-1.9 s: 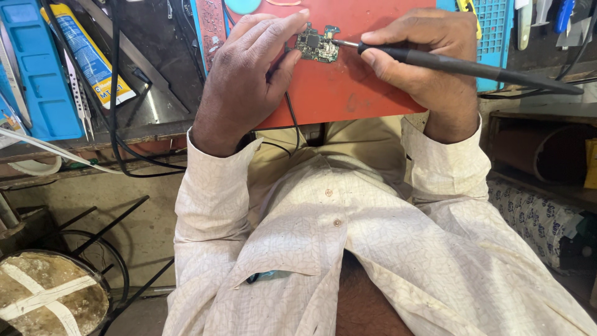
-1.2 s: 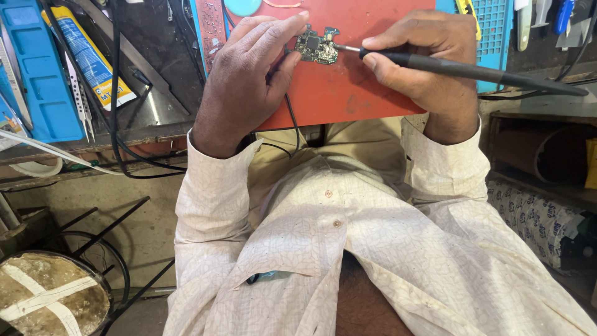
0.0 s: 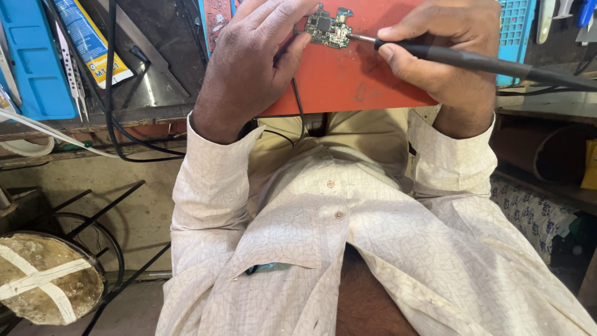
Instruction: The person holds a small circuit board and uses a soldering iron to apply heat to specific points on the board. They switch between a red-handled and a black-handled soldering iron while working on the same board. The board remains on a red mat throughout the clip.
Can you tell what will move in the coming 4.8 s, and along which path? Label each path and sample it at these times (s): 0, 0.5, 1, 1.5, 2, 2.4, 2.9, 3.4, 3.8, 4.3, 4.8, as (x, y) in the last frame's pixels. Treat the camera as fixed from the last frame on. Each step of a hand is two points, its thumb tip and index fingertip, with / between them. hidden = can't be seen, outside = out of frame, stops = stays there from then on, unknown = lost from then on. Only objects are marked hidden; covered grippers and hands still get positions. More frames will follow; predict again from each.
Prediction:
black-handled soldering iron: (463, 59) (460, 58) (458, 55) (457, 54) (456, 52) (453, 56) (452, 52) (452, 53) (452, 48) (463, 43) (456, 43)
right hand: (391, 48)/(390, 37) (385, 46)/(388, 36) (385, 47)/(385, 33) (380, 45)/(381, 31) (382, 47)/(382, 31) (382, 49)/(381, 31) (377, 46)/(379, 30) (380, 46)/(382, 28) (378, 44)/(380, 28) (386, 27)/(389, 21) (376, 37)/(383, 27)

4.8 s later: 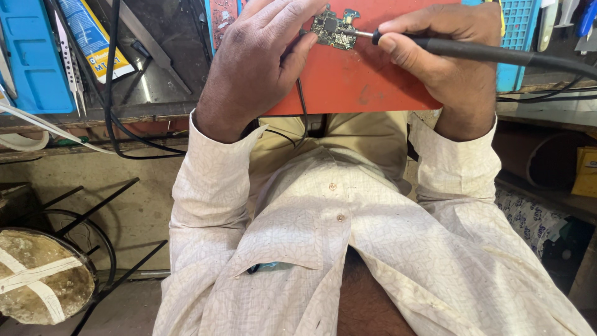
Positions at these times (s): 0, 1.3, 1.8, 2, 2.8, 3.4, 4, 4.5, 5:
black-handled soldering iron: (463, 49) (464, 62) (466, 65) stops
right hand: (383, 41)/(390, 31) (392, 54)/(392, 40) (395, 54)/(397, 43) (396, 53)/(397, 42) (396, 52)/(398, 43) (394, 50)/(396, 41) (399, 54)/(395, 43) (393, 51)/(395, 42) (394, 50)/(393, 38)

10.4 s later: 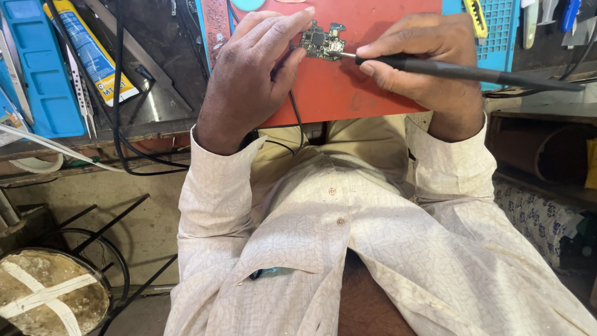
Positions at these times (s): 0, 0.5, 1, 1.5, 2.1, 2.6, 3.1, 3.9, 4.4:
black-handled soldering iron: (441, 69) (443, 70) (444, 69) (444, 63) (445, 58) (444, 63) (449, 60) (446, 65) (456, 73)
left hand: (301, 54)/(304, 19) (301, 52)/(307, 17) (302, 54)/(309, 12) (301, 53)/(306, 18) (299, 54)/(306, 21) (301, 54)/(306, 24) (303, 53)/(309, 17) (303, 53)/(311, 12) (309, 68)/(301, 10)
right hand: (369, 63)/(368, 48) (371, 65)/(370, 50) (372, 64)/(371, 52) (371, 59)/(373, 45) (372, 56)/(374, 42) (375, 58)/(375, 46) (376, 56)/(377, 43) (378, 59)/(376, 49) (387, 52)/(391, 34)

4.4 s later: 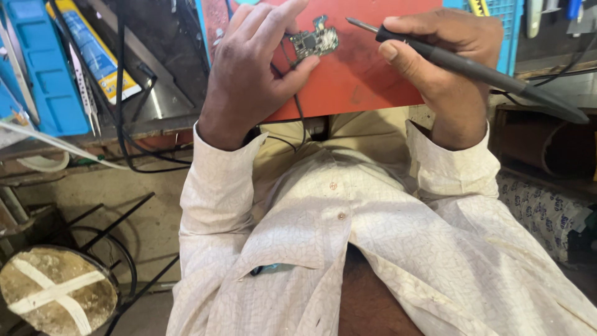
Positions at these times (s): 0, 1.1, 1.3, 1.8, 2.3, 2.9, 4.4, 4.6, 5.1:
black-handled soldering iron: (455, 63) (420, 84) (420, 80) (417, 82) (412, 84) (417, 77) (422, 90) (413, 94) (411, 92)
left hand: (308, 62)/(298, 3) (310, 62)/(294, 10) (312, 61)/(294, 8) (310, 61)/(293, 8) (312, 65)/(284, 59) (317, 65)/(285, 60) (316, 69)/(294, 53) stops
right hand: (385, 43)/(389, 25) (361, 60)/(360, 49) (363, 58)/(360, 45) (358, 58)/(357, 45) (356, 59)/(354, 41) (358, 56)/(359, 41) (367, 68)/(373, 49) (365, 70)/(365, 54) (362, 67)/(366, 53)

